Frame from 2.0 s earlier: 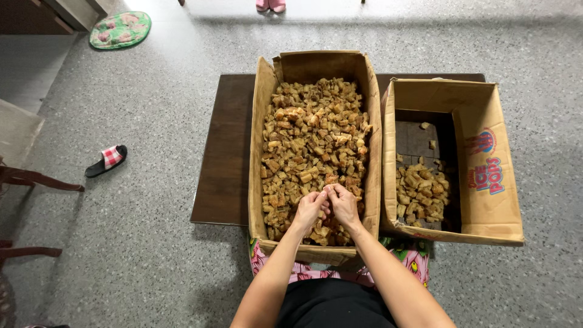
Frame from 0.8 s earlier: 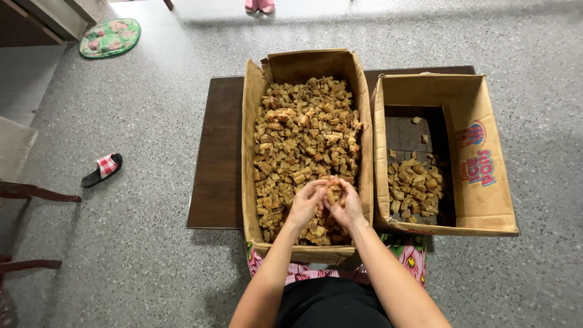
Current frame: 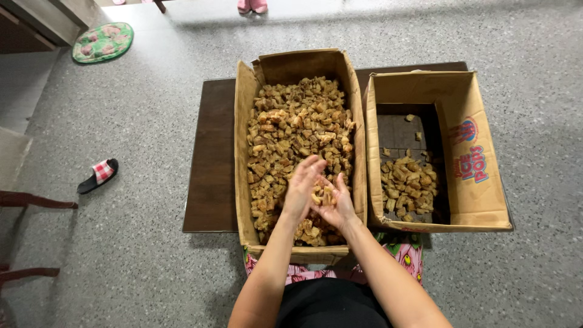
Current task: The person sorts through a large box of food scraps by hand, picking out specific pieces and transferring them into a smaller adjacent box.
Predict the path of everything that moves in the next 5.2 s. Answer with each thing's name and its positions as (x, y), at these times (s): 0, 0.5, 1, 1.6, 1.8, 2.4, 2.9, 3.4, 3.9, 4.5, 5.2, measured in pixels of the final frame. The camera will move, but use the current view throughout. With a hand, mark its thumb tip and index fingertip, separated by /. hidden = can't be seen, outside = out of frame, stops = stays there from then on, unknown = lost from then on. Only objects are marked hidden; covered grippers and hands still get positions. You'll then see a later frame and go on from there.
handful of golden-brown food pieces: (323, 194) (419, 181) hidden hidden hidden hidden hidden hidden hidden hidden hidden
handful of golden-brown food pieces: hidden (297, 179) (296, 178) (311, 188) (310, 189) (312, 188) (318, 189) (309, 188) (320, 194) (315, 194) (317, 201)
left hand: (314, 168)/(318, 157) (281, 176)/(280, 171) (294, 183)/(289, 168) (307, 185)/(307, 179) (305, 185)/(309, 180) (297, 185)/(307, 178) (308, 185)/(312, 179) (305, 187)/(301, 179) (316, 194)/(313, 179) (308, 190)/(311, 190) (301, 188)/(310, 186)
right hand: (342, 175)/(318, 178) (431, 158)/(425, 156) (342, 170)/(342, 161) (323, 189)/(318, 186) (321, 190)/(317, 186) (336, 184)/(324, 182) (332, 184)/(325, 184) (321, 188)/(313, 184) (331, 193)/(323, 182) (320, 193)/(312, 188) (335, 183)/(322, 187)

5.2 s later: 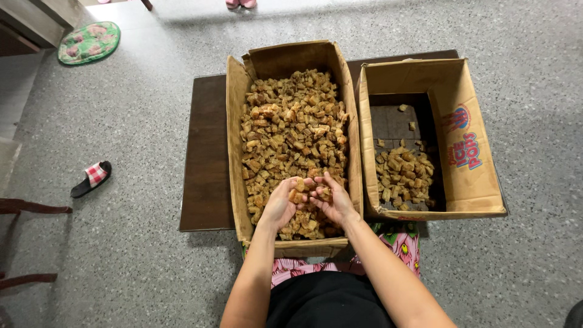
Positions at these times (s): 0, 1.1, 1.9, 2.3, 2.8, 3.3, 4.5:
handful of golden-brown food pieces: (310, 192) (321, 188) (309, 185) (320, 187) (368, 166) hidden hidden
left hand: (293, 180)/(302, 178) (318, 198)/(319, 172) (305, 185)/(300, 174) (310, 186)/(306, 166) (284, 175)/(280, 165) (306, 182)/(303, 174) (303, 179)/(307, 183)
right hand: (327, 173)/(314, 179) (330, 173)/(315, 177) (312, 183)/(308, 180) (329, 174)/(316, 174) (390, 149)/(368, 154) (407, 143)/(419, 131) (307, 188)/(304, 181)

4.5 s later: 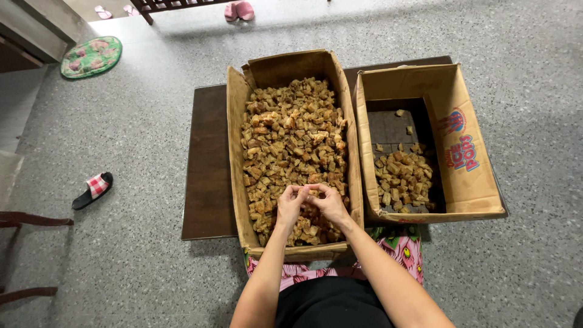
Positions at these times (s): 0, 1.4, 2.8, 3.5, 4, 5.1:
handful of golden-brown food pieces: (308, 192) (307, 192) (306, 190) (307, 191) (308, 195) (328, 193)
left hand: (303, 186)/(307, 190) (290, 182)/(300, 191) (294, 183)/(304, 190) (303, 185)/(305, 187) (294, 184)/(305, 183) (258, 172)/(255, 154)
right hand: (307, 195)/(304, 188) (320, 183)/(311, 183) (316, 189)/(308, 189) (310, 191)/(305, 189) (318, 187)/(309, 184) (336, 175)/(325, 179)

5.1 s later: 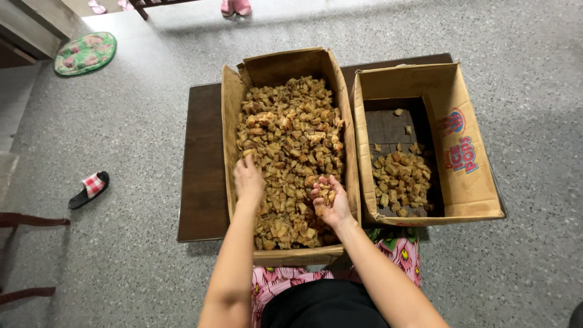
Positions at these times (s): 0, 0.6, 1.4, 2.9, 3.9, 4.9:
handful of golden-brown food pieces: (325, 194) (321, 194) (313, 193) (319, 192) hidden hidden
left hand: (255, 173)/(252, 155) (289, 183)/(290, 169) (307, 196)/(303, 185) (275, 181)/(278, 162) (274, 210)/(272, 187) (300, 190)/(301, 187)
right hand: (333, 176)/(323, 180) (325, 178)/(321, 189) (321, 178)/(314, 186) (328, 175)/(317, 179) (320, 175)/(324, 163) (330, 177)/(312, 173)

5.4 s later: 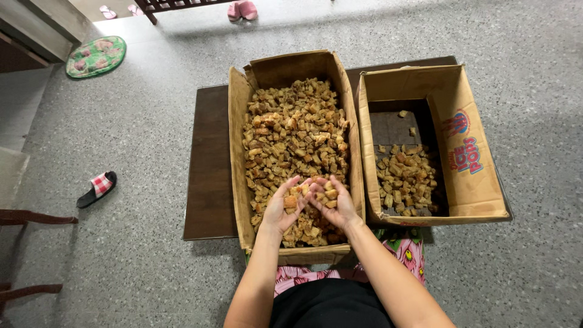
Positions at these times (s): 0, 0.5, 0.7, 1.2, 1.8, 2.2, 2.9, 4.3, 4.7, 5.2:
handful of golden-brown food pieces: (312, 194) (318, 193) (314, 191) (312, 187) (311, 188) (308, 190) (317, 194) (322, 194) (425, 162) hidden
left hand: (290, 179)/(301, 174) (299, 172)/(313, 177) (300, 173)/(317, 183) (307, 187)/(307, 177) (305, 184)/(307, 186) (294, 180)/(303, 180) (301, 183)/(313, 180) (282, 174)/(277, 161) (285, 206)/(277, 184) (297, 211)/(289, 189)
right hand: (334, 174)/(318, 179) (329, 177)/(315, 184) (324, 180)/(313, 182) (319, 185)/(316, 178) (318, 188)/(315, 181) (320, 187)/(317, 181) (334, 174)/(317, 176) (326, 178)/(315, 177) (430, 149)/(430, 145) (333, 169)/(336, 157)

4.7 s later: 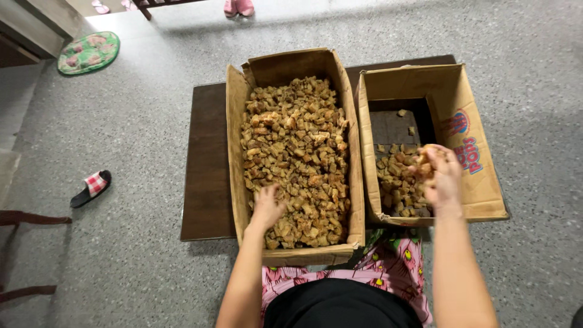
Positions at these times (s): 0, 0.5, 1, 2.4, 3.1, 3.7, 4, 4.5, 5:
handful of golden-brown food pieces: hidden hidden (311, 194) (320, 190) (320, 190) (310, 192) (307, 193) (320, 193) (322, 196)
left hand: (285, 205)/(277, 183) (297, 209)/(288, 188) (307, 201)/(305, 187) (317, 194)/(313, 191) (309, 190)/(315, 192) (308, 188)/(306, 183) (296, 184)/(302, 193) (310, 190)/(311, 187) (316, 194)/(316, 184)
right hand: (431, 148)/(431, 144) (334, 168)/(336, 156) (329, 177)/(315, 180) (331, 176)/(321, 178) (333, 176)/(320, 180) (315, 188)/(311, 187) (315, 192)/(308, 188) (335, 176)/(323, 185) (334, 174)/(316, 181)

